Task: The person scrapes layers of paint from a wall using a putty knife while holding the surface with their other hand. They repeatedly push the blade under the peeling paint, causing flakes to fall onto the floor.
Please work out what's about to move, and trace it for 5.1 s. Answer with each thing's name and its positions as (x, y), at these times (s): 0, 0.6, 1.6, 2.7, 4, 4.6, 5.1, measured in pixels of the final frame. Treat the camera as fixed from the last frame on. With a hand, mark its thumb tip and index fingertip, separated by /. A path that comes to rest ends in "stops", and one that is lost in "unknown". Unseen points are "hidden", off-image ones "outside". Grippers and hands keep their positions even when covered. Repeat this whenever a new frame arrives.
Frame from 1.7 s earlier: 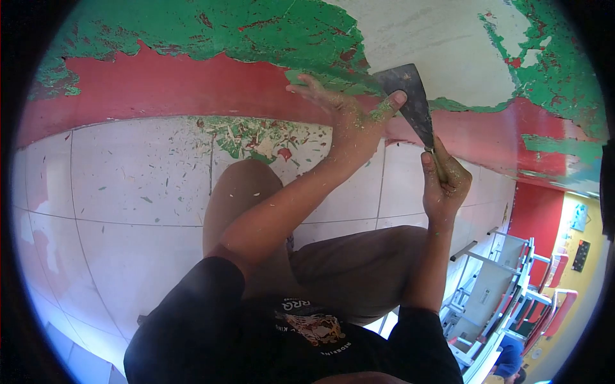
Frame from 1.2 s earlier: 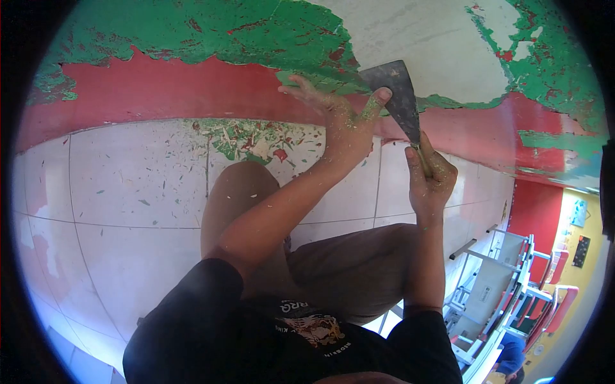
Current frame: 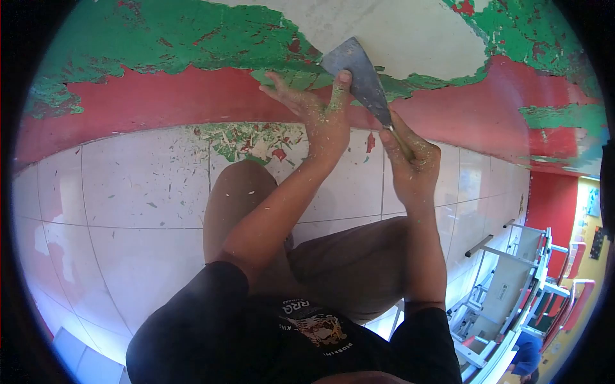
metal putty knife: (370, 91) (374, 84) (366, 84) (367, 83) (376, 80) (371, 80) (365, 86)
right hand: (383, 134)/(389, 111) (388, 123)/(396, 99) (386, 125)/(389, 98) (386, 134)/(390, 113) (391, 124)/(397, 99) (386, 122)/(399, 100) (382, 126)/(384, 104)

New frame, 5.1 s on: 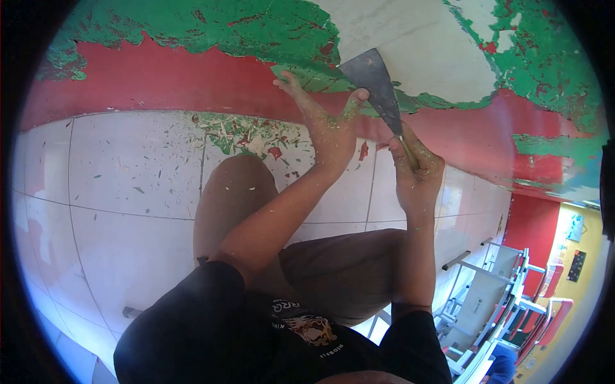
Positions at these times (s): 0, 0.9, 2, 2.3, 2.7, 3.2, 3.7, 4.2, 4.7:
metal putty knife: (383, 98) (334, 83) (387, 106) (378, 108) (376, 108) (374, 95) (385, 107) stops
left hand: (371, 95)/(282, 76) (342, 82)/(280, 75) (378, 96)/(282, 78) (371, 98)/(282, 78) (369, 96)/(282, 76) (366, 83)/(287, 73) (374, 94)/(285, 78) stops
right hand: (394, 138)/(398, 117) (348, 126)/(353, 109) (387, 143)/(394, 126) (374, 141)/(376, 126) (371, 142)/(380, 124) (368, 135)/(377, 117) (388, 143)/(396, 127) (393, 140)/(402, 119) (386, 138)/(396, 119)

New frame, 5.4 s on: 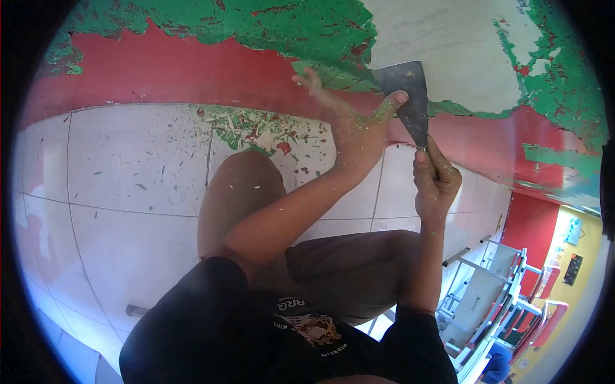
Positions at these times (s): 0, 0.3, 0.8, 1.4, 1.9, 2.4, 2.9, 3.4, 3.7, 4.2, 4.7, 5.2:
metal putty knife: (413, 110) (416, 108) (416, 107) (413, 103) (415, 105) (416, 102) (410, 104) (412, 98) (411, 100) (404, 100) (409, 101) (411, 102)
left hand: (400, 93)/(309, 74) (398, 99)/(293, 73) (390, 93)/(267, 40) (386, 84)/(271, 36) unknown
right hand: (416, 153)/(422, 135) (422, 148)/(429, 128) (418, 146)/(424, 128) (416, 140)/(421, 124) (416, 151)/(424, 131) (417, 144)/(424, 125) (416, 149)/(425, 128) (423, 143)/(428, 122) (421, 145)/(430, 123) (411, 146)/(411, 124) (414, 143)/(418, 125) (414, 148)/(422, 123)

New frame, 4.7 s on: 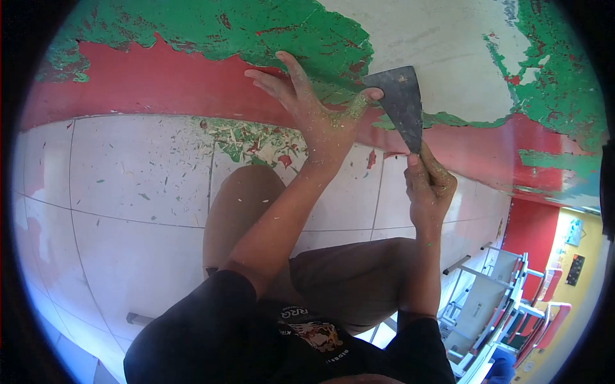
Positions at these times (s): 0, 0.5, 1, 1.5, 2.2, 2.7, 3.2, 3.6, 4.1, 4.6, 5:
metal putty knife: (406, 114) (407, 116) (401, 115) (405, 111) (407, 108) (406, 112) (410, 111) (408, 109) (376, 98) (407, 112) (403, 112)
right hand: (410, 155)/(414, 137) (411, 160)/(418, 136) (406, 153)/(406, 136) (411, 152)/(419, 130) (417, 154)/(427, 132) (414, 162)/(421, 140) (416, 159)/(425, 139) (418, 154)/(426, 135) (385, 153)/(394, 125) (411, 159)/(422, 135) (404, 157)/(414, 135)

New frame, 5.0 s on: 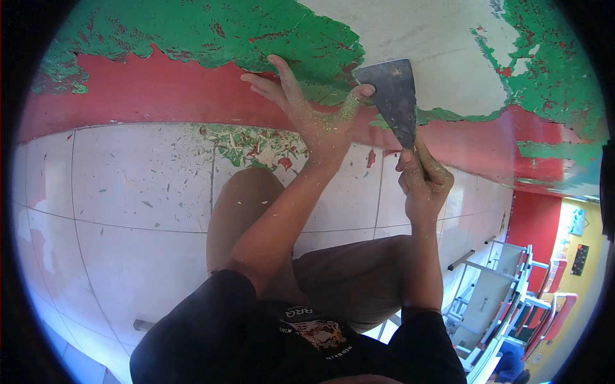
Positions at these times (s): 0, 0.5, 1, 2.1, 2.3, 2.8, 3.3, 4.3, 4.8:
metal putty knife: (398, 109) (391, 108) (392, 107) (391, 109) (389, 108) (391, 107) (350, 93) (393, 109) (390, 106)
right hand: (401, 155)/(409, 132) (395, 154)/(402, 131) (394, 150)/(403, 129) (392, 155)/(400, 131) (390, 151)/(400, 128) (393, 154)/(400, 128) (367, 142)/(376, 108) (393, 154)/(405, 129) (390, 149)/(400, 127)

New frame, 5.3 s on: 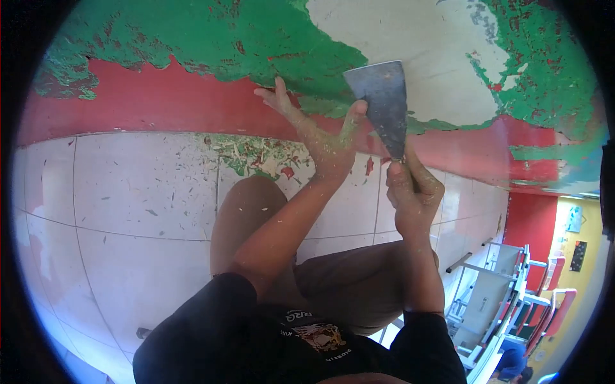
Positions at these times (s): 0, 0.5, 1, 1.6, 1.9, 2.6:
left hand: (361, 102)/(270, 81) (389, 117)/(274, 78) (383, 109)/(274, 78) (380, 107)/(274, 77) unknown
right hand: (388, 164)/(396, 137) (398, 168)/(405, 144) (396, 162)/(403, 140) (389, 159)/(396, 138) (384, 156)/(393, 133) (396, 154)/(398, 133)

